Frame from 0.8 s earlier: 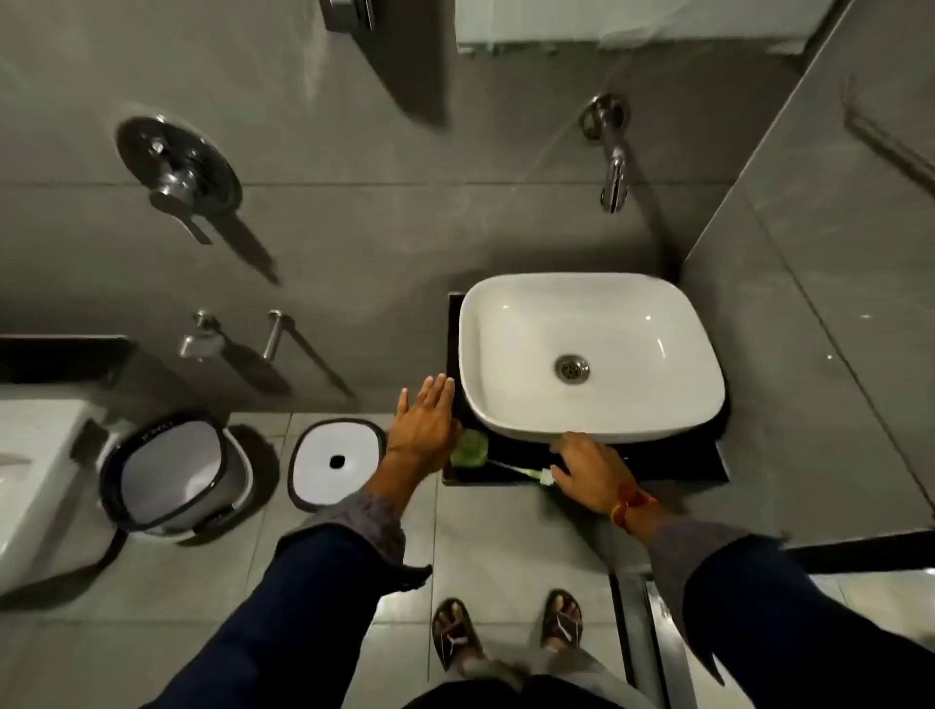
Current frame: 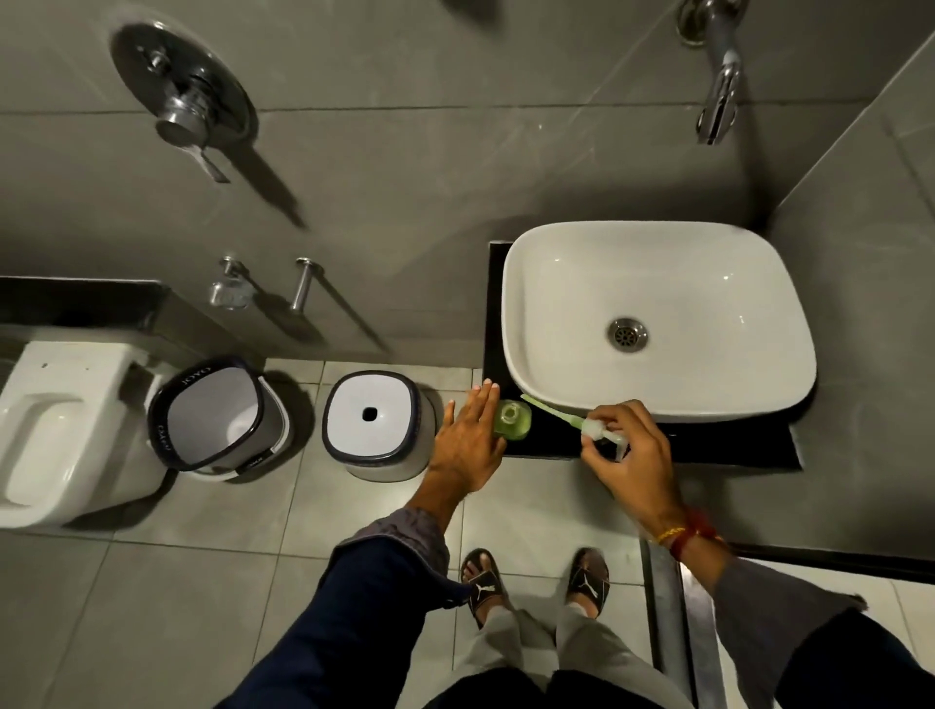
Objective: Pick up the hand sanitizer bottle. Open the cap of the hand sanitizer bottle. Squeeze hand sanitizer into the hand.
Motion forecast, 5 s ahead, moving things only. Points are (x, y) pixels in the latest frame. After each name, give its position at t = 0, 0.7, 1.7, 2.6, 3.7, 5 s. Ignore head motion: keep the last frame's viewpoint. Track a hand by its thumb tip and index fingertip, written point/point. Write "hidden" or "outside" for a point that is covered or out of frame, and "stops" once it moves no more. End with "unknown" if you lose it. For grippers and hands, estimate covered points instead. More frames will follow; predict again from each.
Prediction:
white pump cap with tube: (592, 428) (547, 403) (509, 411) (506, 405) (503, 407) (508, 400)
right hand: (587, 438)/(591, 418) (545, 416)/(536, 392) (503, 417)/(510, 395) (494, 413)/(519, 394) (496, 408)/(511, 388) (495, 403)/(516, 398)

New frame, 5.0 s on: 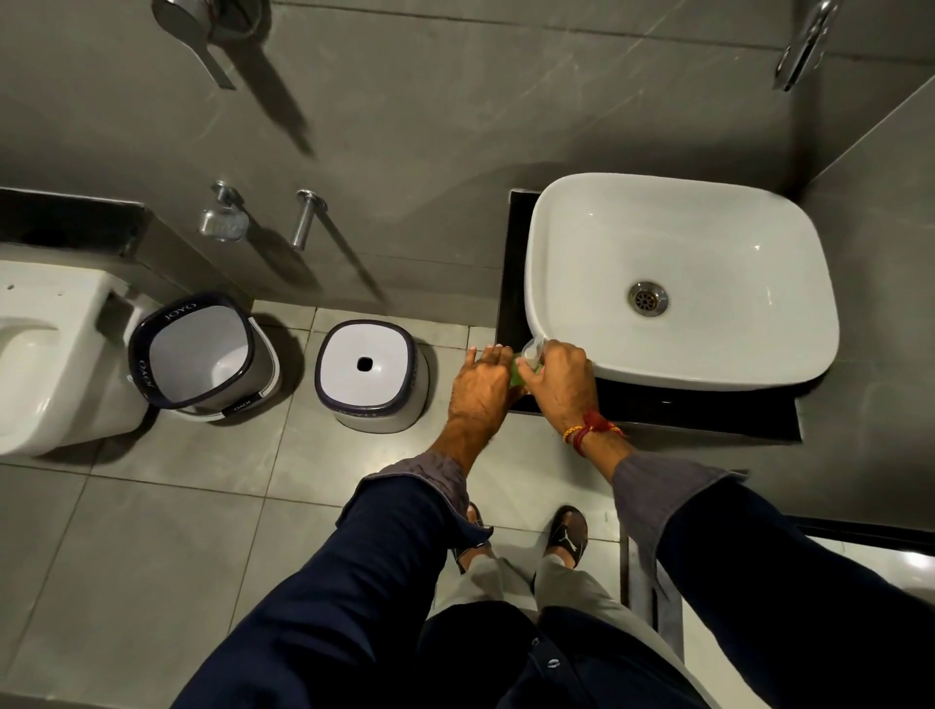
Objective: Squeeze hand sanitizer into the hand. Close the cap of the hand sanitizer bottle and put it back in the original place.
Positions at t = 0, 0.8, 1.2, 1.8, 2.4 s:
left hand: (527, 385)/(509, 348) (529, 391)/(508, 350) (525, 387)/(506, 347) (528, 390)/(508, 347) (515, 371)/(504, 332)
right hand: (519, 357)/(540, 353) (527, 368)/(539, 350) (526, 375)/(532, 348) (530, 371)/(541, 361) (519, 396)/(534, 374)

